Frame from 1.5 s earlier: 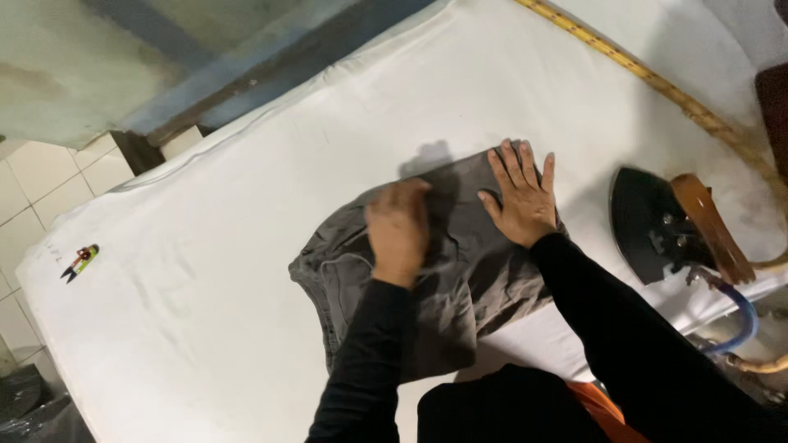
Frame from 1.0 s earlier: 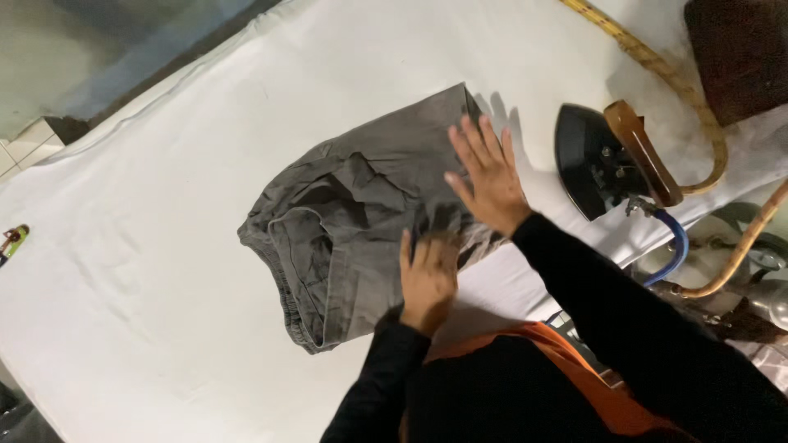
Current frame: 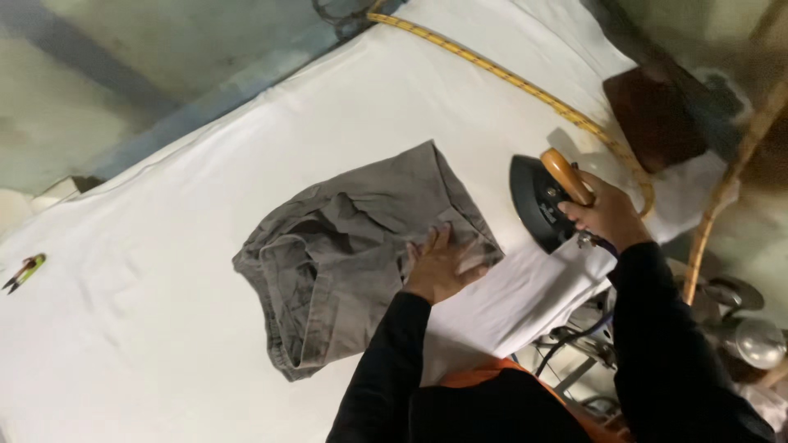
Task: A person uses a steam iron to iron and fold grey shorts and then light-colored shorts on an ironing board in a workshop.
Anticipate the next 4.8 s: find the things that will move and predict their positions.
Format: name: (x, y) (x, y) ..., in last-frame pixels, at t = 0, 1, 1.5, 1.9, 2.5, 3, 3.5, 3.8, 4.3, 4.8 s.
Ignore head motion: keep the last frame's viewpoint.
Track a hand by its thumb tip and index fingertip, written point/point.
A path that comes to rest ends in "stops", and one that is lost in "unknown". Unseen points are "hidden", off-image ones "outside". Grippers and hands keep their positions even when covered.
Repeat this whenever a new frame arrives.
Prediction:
grey cargo shorts: (363, 252) (355, 252) (358, 253) (357, 248) (358, 254) (362, 249) (367, 253) (367, 253) (363, 254) (347, 257)
black steam iron with wooden handle: (552, 197) (330, 218) (409, 130) (427, 191) (454, 279) (406, 315) (546, 215) (548, 210) (559, 191) (559, 191)
left hand: (491, 272)/(477, 239) (243, 256)/(242, 268) (252, 330)/(256, 326) (319, 371)/(305, 363) (271, 367)/(274, 374) (280, 363)/(272, 370) (368, 321)/(371, 315) (476, 301)/(460, 258) (307, 346)/(267, 348) (297, 344)/(273, 328)
right hand: (561, 209)/(572, 170) (344, 203)/(331, 193) (424, 123)/(416, 117) (447, 189)/(448, 182) (478, 296)/(465, 287) (419, 332)/(421, 337) (547, 212)/(549, 219) (561, 177)/(563, 153) (542, 135)/(544, 135) (352, 257)/(358, 235)

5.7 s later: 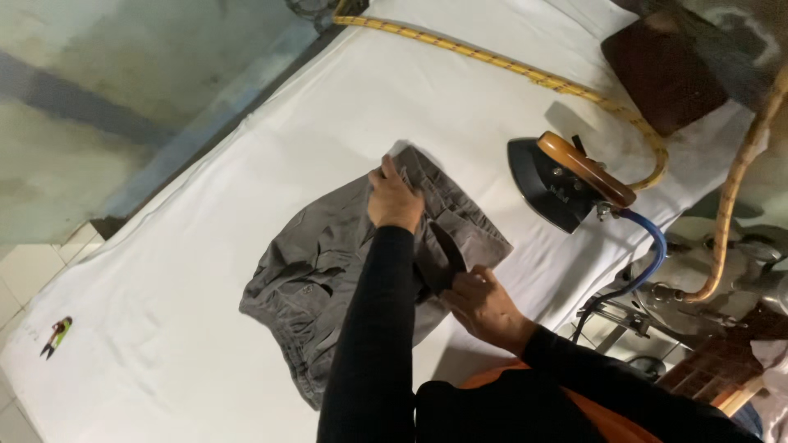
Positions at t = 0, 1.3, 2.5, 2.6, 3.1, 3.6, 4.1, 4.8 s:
grey cargo shorts: (351, 271) (380, 263) (370, 261) (368, 261) (363, 265) (363, 265) (358, 277) (364, 268)
left hand: (418, 191)/(386, 161) (253, 301)/(215, 306) (242, 284)/(247, 299) (238, 285)/(238, 299) (287, 264)/(263, 245) (326, 408)/(301, 396) (305, 378)/(295, 382) (310, 397)/(280, 386)
right hand: (449, 302)/(444, 295) (407, 150)/(421, 141) (403, 153)/(405, 136) (407, 146)/(410, 133) (382, 203)/(379, 172) (373, 342)/(362, 334) (330, 367)/(303, 370) (361, 375)/(356, 373)

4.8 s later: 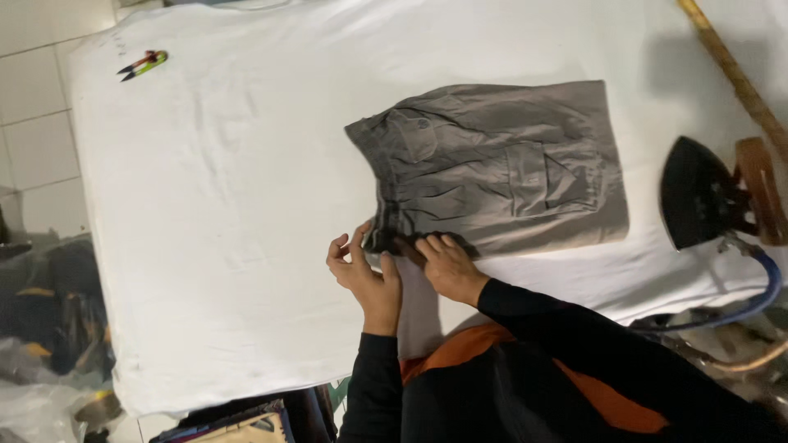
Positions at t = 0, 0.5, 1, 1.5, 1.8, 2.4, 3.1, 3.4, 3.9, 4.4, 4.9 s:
left hand: (385, 254)/(367, 227) (418, 229)/(412, 207) (374, 210)/(358, 187) (374, 123)/(363, 132) (397, 117)/(383, 113) (442, 155)/(388, 105) (444, 158)/(392, 103) (457, 157)/(440, 105) (565, 206)/(539, 148) (507, 180)/(492, 153) (514, 186)/(525, 182)
right hand: (428, 265)/(423, 261) (637, 236)/(640, 234) (636, 186)/(631, 176) (605, 92)/(615, 90) (540, 92)/(541, 89) (418, 108)/(417, 95) (510, 149)/(505, 118) (548, 166)/(543, 141) (548, 180)/(566, 135) (540, 193)/(541, 183) (563, 175)/(558, 166)

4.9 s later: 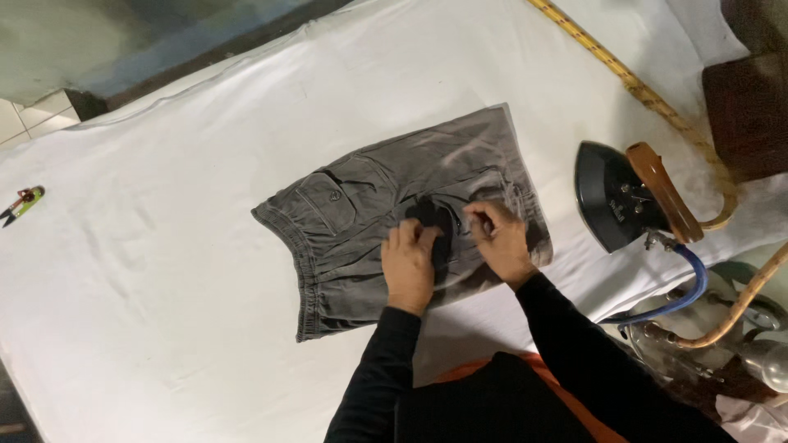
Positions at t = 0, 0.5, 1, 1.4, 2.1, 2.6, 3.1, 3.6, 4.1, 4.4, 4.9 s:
black steam iron with wooden handle: (630, 197) (630, 197) (630, 197) (630, 197) (630, 197) (630, 197) (630, 197) (627, 200) (571, 203) (466, 186) (495, 127)
left hand: (428, 240)/(437, 234) (440, 223)/(425, 225) (442, 231)/(429, 224) (431, 257)/(385, 226) (465, 227)/(450, 197) (487, 251)/(465, 197) (525, 257)/(511, 211) (430, 128)/(423, 125) (384, 141)/(378, 143) (379, 137)/(371, 135) (241, 222)/(223, 214)
right hand: (475, 217)/(466, 209) (468, 211)/(468, 179) (443, 222)/(429, 199) (449, 223)/(441, 190) (486, 211)/(468, 189) (479, 220)/(484, 185) (561, 260)/(580, 228) (647, 219)/(674, 186) (591, 211)/(600, 146) (482, 191)/(477, 174) (509, 123)/(510, 115)

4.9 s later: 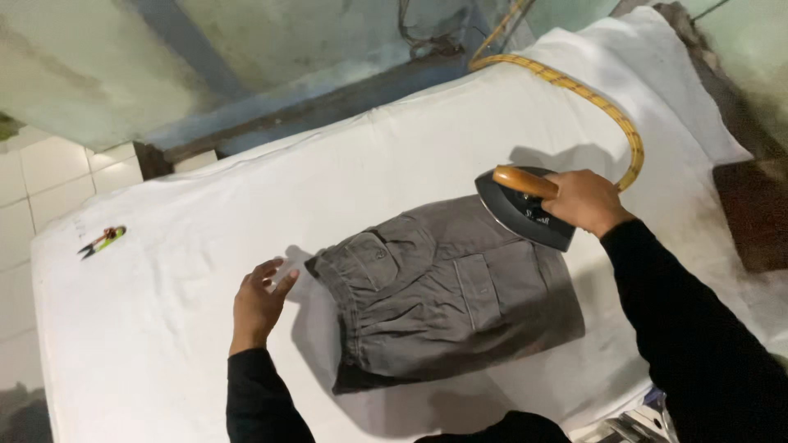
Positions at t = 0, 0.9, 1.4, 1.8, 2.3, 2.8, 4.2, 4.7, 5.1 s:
grey cargo shorts: (449, 295) (439, 297) (441, 289) (435, 285) stops
black steam iron with wooden handle: (529, 204) (411, 253) (307, 280) (383, 355) (377, 373) (482, 282) (560, 262) (642, 242) (636, 242)
left hand: (297, 271)/(279, 263) (311, 270)/(308, 266) (343, 395)/(333, 394) (329, 396)/(318, 383) (295, 390)/(301, 366) (369, 367)/(349, 338) (484, 317)/(459, 282) (522, 260)/(494, 227) (521, 267)/(492, 229)
right hand: (543, 203)/(543, 195) (424, 246)/(434, 246) (306, 279)/(308, 270) (394, 360)/(389, 347) (388, 376)/(377, 361) (501, 281)/(500, 274) (593, 269)/(585, 257) (652, 240)/(707, 195) (551, 306)/(573, 292)

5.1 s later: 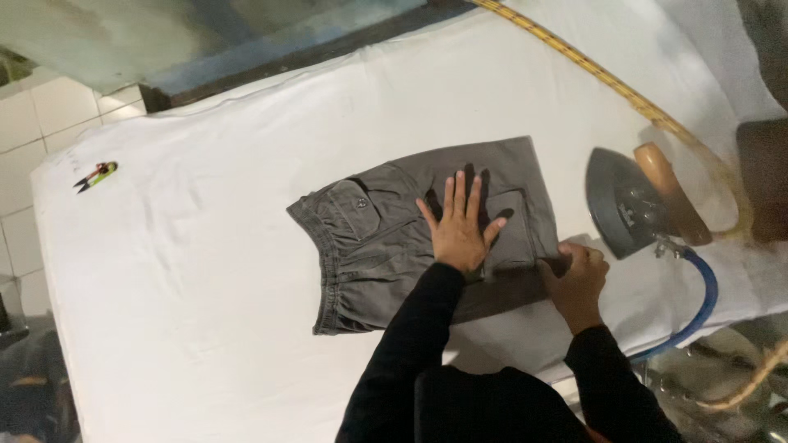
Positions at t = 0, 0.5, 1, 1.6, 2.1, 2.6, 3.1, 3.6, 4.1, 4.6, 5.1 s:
grey cargo shorts: (425, 234) (398, 255) (368, 257) (359, 251) (366, 250) (372, 249) (368, 249) (373, 242) (366, 243) (369, 248) (386, 245)
left hand: (503, 220)/(477, 179) (450, 274)/(429, 240) (335, 276)/(328, 258) (341, 237)/(331, 211) (342, 239)/(333, 213) (399, 285)/(350, 225) (384, 264)/(351, 228) (431, 271)/(406, 228) (397, 249)/(402, 233) (406, 192)/(408, 181) (415, 151)/(402, 148)
right hand: (538, 264)/(563, 251) (482, 273)/(490, 223) (375, 297)/(371, 260) (402, 257)/(415, 242) (459, 239)/(456, 229) (418, 242)/(425, 239) (419, 262)/(438, 229) (443, 254)/(459, 243) (407, 291)/(412, 276) (393, 295)/(404, 255) (391, 294)/(405, 252)

